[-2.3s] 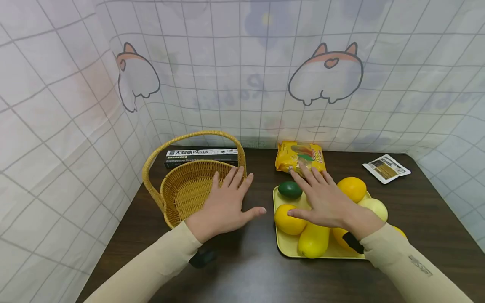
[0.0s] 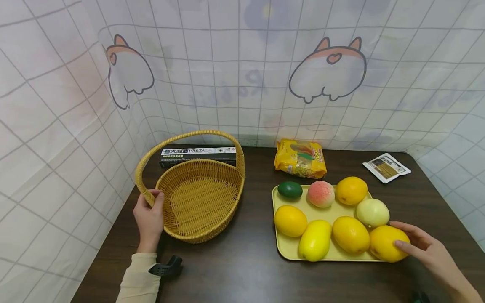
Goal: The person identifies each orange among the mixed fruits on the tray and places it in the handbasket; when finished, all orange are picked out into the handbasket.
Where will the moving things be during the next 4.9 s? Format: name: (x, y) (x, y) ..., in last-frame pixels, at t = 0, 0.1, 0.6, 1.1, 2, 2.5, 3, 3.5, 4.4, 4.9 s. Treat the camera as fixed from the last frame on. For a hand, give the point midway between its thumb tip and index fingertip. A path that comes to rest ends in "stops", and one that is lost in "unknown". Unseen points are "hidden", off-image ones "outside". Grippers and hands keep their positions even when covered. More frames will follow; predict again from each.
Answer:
yellow-orange oval orange: (389, 243) (389, 243) (389, 244) (391, 245) (417, 228) (379, 200) (322, 201) (265, 210) (203, 210) (190, 201)
right hand: (385, 226) (386, 228) (384, 233) (383, 235) (412, 219) (376, 193) (322, 191) (265, 201) (204, 201) (189, 194)

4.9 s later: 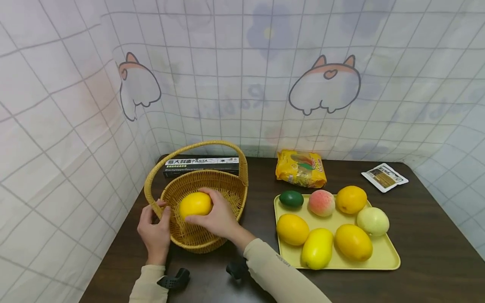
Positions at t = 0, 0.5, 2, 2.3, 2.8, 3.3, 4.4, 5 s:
yellow-orange oval orange: (196, 206) (193, 200) (188, 208) stops
right hand: (194, 200) (194, 193) (193, 201) (193, 199) (200, 191) (230, 196) (343, 190) (346, 190)

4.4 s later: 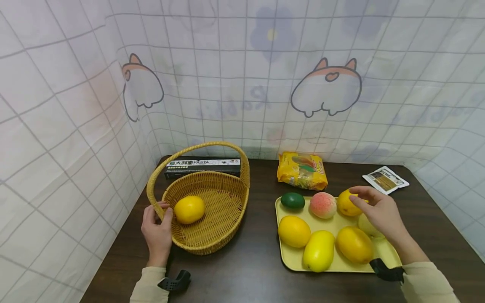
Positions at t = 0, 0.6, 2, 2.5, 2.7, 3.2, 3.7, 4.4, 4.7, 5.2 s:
yellow-orange oval orange: (351, 203) (352, 202) (361, 188) (328, 191) (308, 199) (255, 212) (225, 211) (203, 218) (199, 217) (198, 226)
right hand: (345, 192) (347, 192) (353, 183) (321, 186) (302, 192) (251, 208) (222, 206) (201, 214) (198, 213) (197, 222)

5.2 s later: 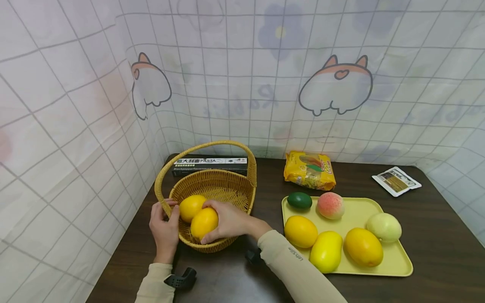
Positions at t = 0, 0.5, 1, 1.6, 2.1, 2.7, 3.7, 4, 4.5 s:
yellow-orange oval orange: (205, 224) (204, 229) (212, 230) stops
yellow-orange oval orange: (364, 247) (364, 247) (364, 247) (364, 247) (364, 247) (364, 247) (358, 246) (357, 244) (359, 229)
right hand: (203, 220) (202, 220) (209, 219) (245, 220) (296, 218) (347, 227) (348, 238) (347, 236) (350, 218)

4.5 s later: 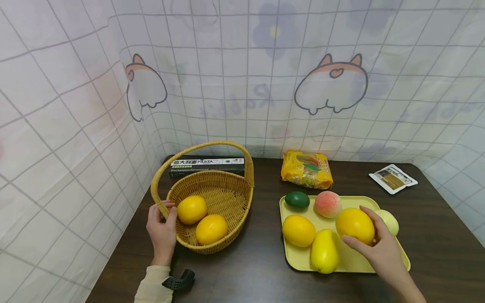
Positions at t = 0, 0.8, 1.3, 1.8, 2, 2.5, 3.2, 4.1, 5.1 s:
yellow-orange oval orange: (355, 227) (260, 204) (231, 198) (220, 194) (220, 193) (218, 192) (215, 195) (227, 205) (227, 205)
right hand: (347, 216) (257, 196) (228, 193) (217, 189) (216, 188) (217, 185) (218, 188) (250, 206) (293, 207)

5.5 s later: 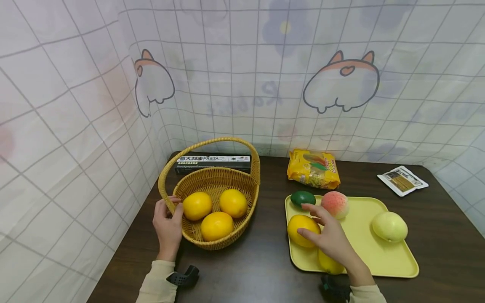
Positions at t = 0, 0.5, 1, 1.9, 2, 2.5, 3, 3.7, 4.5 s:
yellow-orange oval orange: (303, 231) (303, 230) (303, 231) (303, 222) (304, 221) (303, 215) (292, 206) (241, 197) (215, 195)
right hand: (297, 215) (293, 222) (292, 227) (295, 216) (296, 215) (296, 208) (284, 200) (240, 188) (211, 190)

